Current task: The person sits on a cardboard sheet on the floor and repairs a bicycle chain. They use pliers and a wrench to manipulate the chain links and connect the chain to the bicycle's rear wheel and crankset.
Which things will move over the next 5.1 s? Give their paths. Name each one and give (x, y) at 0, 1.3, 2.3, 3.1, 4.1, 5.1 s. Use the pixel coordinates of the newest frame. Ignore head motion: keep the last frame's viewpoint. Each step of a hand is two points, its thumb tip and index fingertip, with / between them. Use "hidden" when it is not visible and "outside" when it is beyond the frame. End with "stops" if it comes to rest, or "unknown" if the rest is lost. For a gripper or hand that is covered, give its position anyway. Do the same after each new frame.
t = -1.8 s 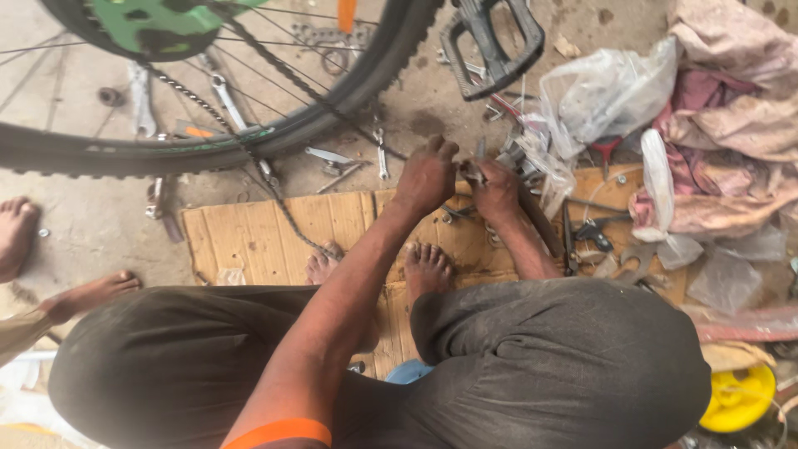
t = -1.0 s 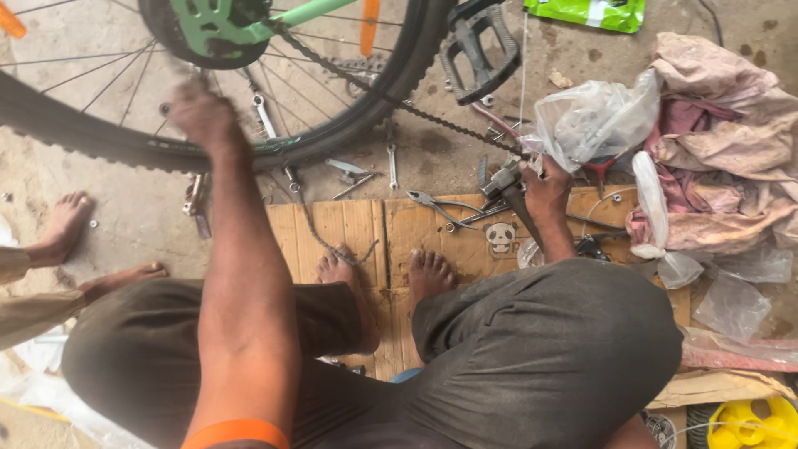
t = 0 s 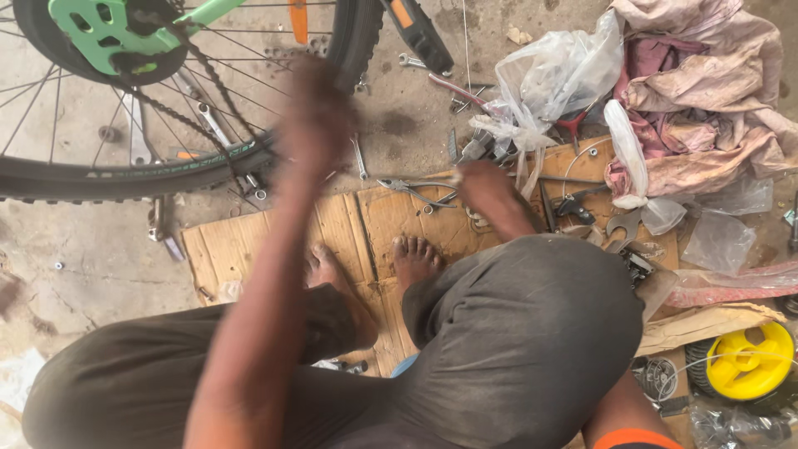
bicycle chain: (231, 106) (273, 140) (267, 157) (269, 155) (276, 156) (230, 141)
wooden-handled hammer: (480, 150) (480, 150) (480, 150) (487, 166) (450, 133) (452, 133)
left hand: (326, 94)/(323, 75) (387, 170)/(385, 158) (382, 155)/(378, 152) (387, 153)/(386, 151) (387, 158)/(389, 149) (591, 111)/(586, 94)
right hand: (464, 181)/(458, 170) (412, 139)/(411, 130) (403, 149)/(400, 136) (471, 182)/(484, 159) (463, 160)/(470, 146) (667, 229)/(678, 216)

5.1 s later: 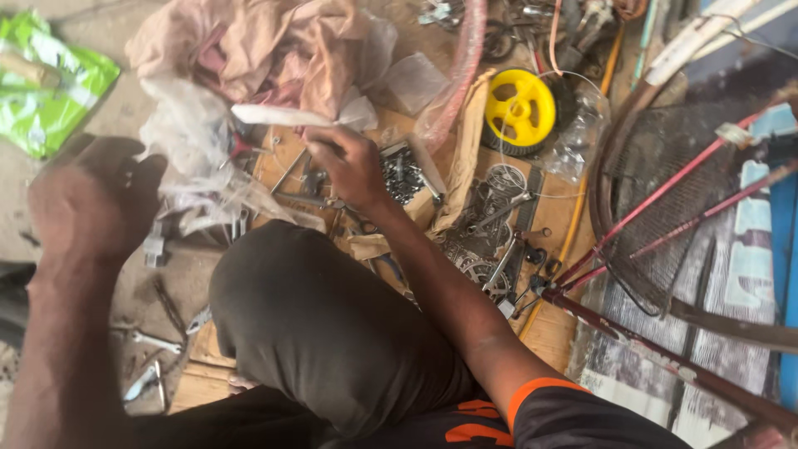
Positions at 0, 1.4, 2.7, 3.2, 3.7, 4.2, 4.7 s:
left hand: (155, 167)/(138, 164) (184, 191)/(170, 185) (300, 338)/(303, 338) (125, 376)/(99, 378) outside outside outside
right hand: (315, 146)/(310, 132) (503, 139)/(484, 138) (435, 231)/(484, 206) (457, 234)/(460, 217) outside outside outside

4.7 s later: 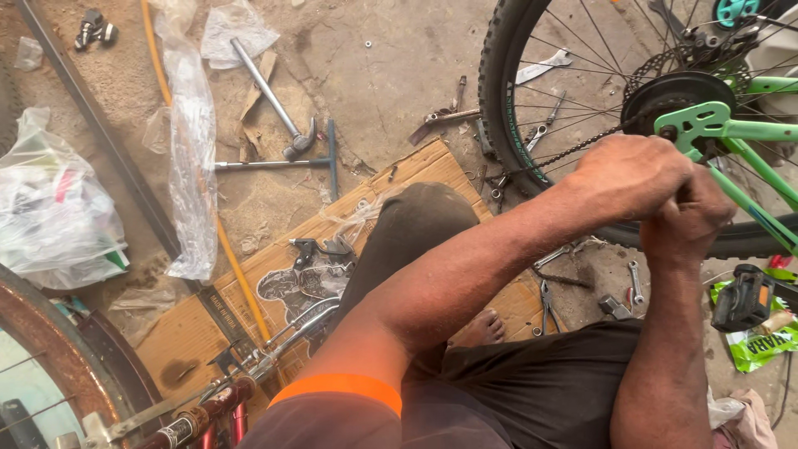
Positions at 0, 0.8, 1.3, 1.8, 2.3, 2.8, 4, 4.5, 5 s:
left hand: (666, 183)/(659, 182) (637, 202)/(636, 184) outside (346, 44)/(327, 32) (351, 81)/(323, 58) (355, 94)/(328, 71) (361, 102)/(335, 82) stops
right hand: (664, 179)/(665, 200) (649, 187)/(652, 178) (608, 225)/(613, 209) (429, 54)/(432, 48) (403, 82)/(428, 53) (411, 76)/(428, 61) outside outside (271, 7)/(267, 10)

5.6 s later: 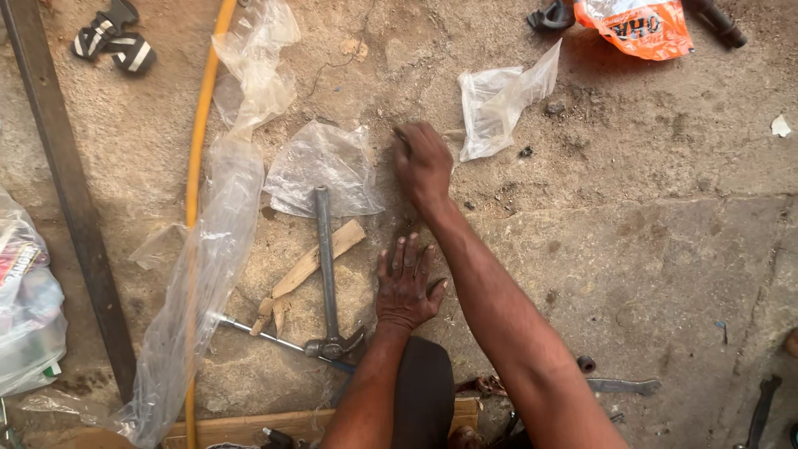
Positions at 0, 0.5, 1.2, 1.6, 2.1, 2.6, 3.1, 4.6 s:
right hand: (393, 129)/(388, 128) (389, 130)/(382, 128) (401, 128)/(398, 123) (393, 122)/(391, 124) (389, 116)/(390, 131) (393, 121)/(396, 128) (472, 139)/(470, 150) (403, 158)/(380, 140)

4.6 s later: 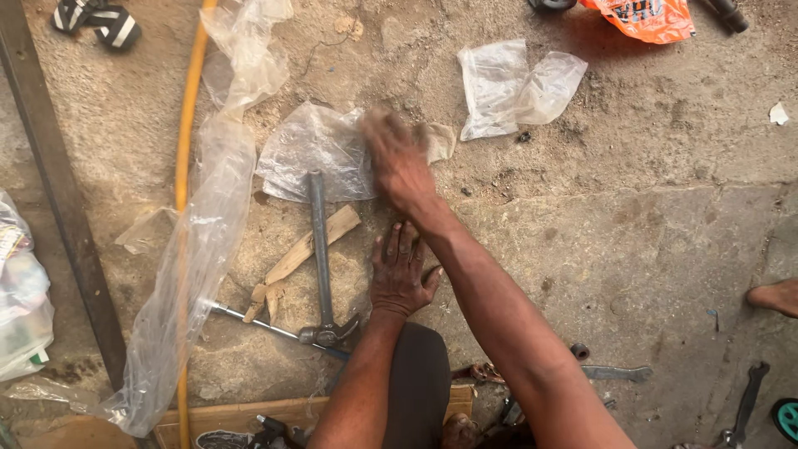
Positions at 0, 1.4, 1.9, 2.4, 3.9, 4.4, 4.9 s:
left hand: (442, 266)/(425, 226) (440, 268)/(425, 229) (440, 270)/(427, 231) (438, 270)/(425, 233) (475, 226)/(468, 193) (476, 221)/(468, 188) (477, 219)/(468, 188)
right hand: (398, 141)/(374, 122) (376, 114)/(382, 119) (378, 113)/(385, 125) (454, 166)/(454, 165) (754, 277)/(767, 270) (747, 262)/(761, 257) (736, 253)/(748, 245)

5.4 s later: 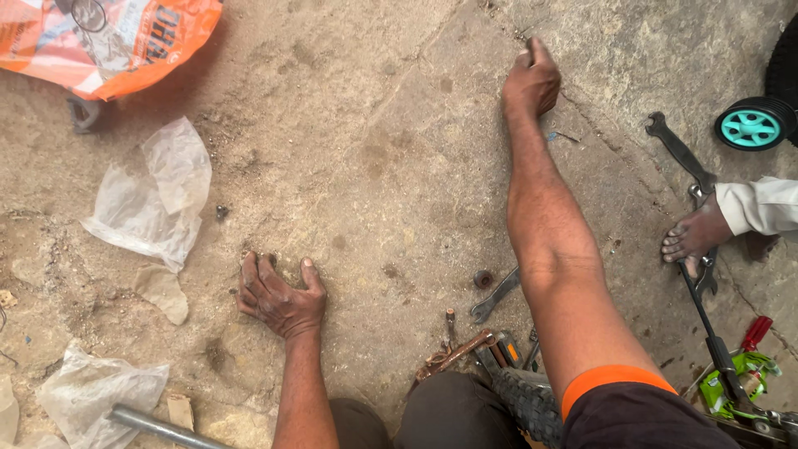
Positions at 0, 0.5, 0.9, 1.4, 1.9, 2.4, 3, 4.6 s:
right hand: (528, 51)/(537, 36) (539, 40)/(543, 18) (518, 51)/(515, 42) (493, 26)/(493, 5) (494, 22)/(493, 16) (506, 41)/(518, 13) (507, 7)/(500, 9) outside

